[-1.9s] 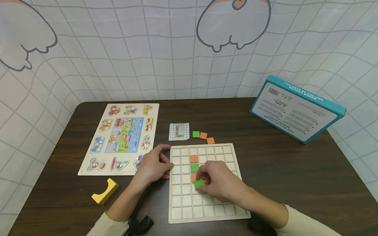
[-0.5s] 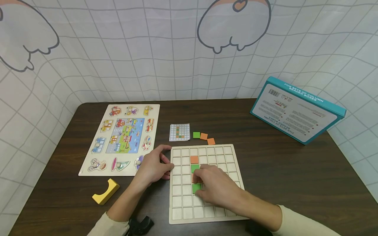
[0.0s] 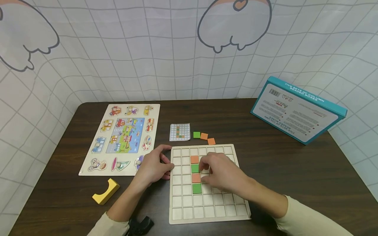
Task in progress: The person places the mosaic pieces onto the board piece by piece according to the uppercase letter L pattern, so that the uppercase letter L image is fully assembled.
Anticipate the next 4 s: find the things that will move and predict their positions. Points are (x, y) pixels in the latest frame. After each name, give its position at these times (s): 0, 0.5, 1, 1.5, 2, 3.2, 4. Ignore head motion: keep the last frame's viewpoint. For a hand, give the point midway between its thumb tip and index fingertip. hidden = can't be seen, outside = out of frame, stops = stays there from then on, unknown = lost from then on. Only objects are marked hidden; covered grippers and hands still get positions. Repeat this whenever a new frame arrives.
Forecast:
right hand: (201, 173) (205, 154) (206, 138) (203, 136) (202, 136) (205, 134) (206, 139)

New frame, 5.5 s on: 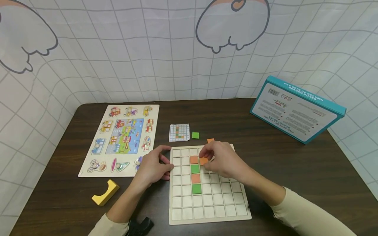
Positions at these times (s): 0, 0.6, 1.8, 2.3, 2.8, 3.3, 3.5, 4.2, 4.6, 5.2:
orange square mosaic tile: (204, 161) (201, 173) (198, 192) (198, 199) stops
right hand: (202, 161) (199, 173) (197, 191) (198, 196) (198, 197) (197, 197) (198, 196) (200, 189) (205, 177) (213, 160)

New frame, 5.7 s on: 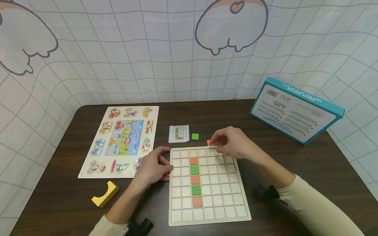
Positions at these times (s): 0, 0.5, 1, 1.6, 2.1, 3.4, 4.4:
green square mosaic tile: (195, 136) (195, 136) (195, 136) (194, 137) (194, 137) (195, 143) (202, 157)
right hand: (214, 146) (210, 136) (200, 135) (194, 136) (194, 137) (195, 144) (201, 157)

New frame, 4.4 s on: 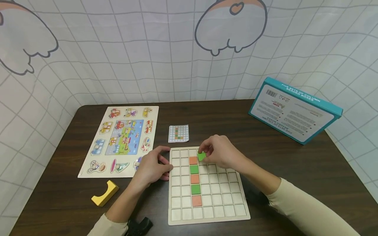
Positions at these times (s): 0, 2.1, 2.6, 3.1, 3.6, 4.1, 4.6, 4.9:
green square mosaic tile: (201, 157) (207, 198) stops
right hand: (201, 157) (208, 197) (209, 197) (208, 198) (209, 190) (210, 174) (210, 150) (210, 143)

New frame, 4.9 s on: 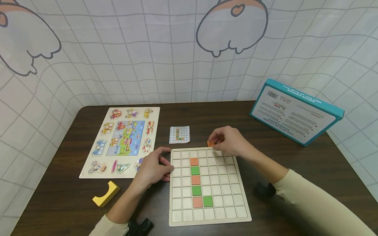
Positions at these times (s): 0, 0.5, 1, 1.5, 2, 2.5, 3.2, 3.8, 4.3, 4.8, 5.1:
orange square mosaic tile: (211, 144) (211, 143) (210, 142) (209, 142) (208, 141) (210, 140) (212, 143) (214, 155) (216, 169) (218, 180) (218, 187)
right hand: (211, 144) (209, 143) (209, 142) (207, 141) (207, 141) (209, 140) (210, 144) (212, 155) (214, 169) (216, 180) (217, 185)

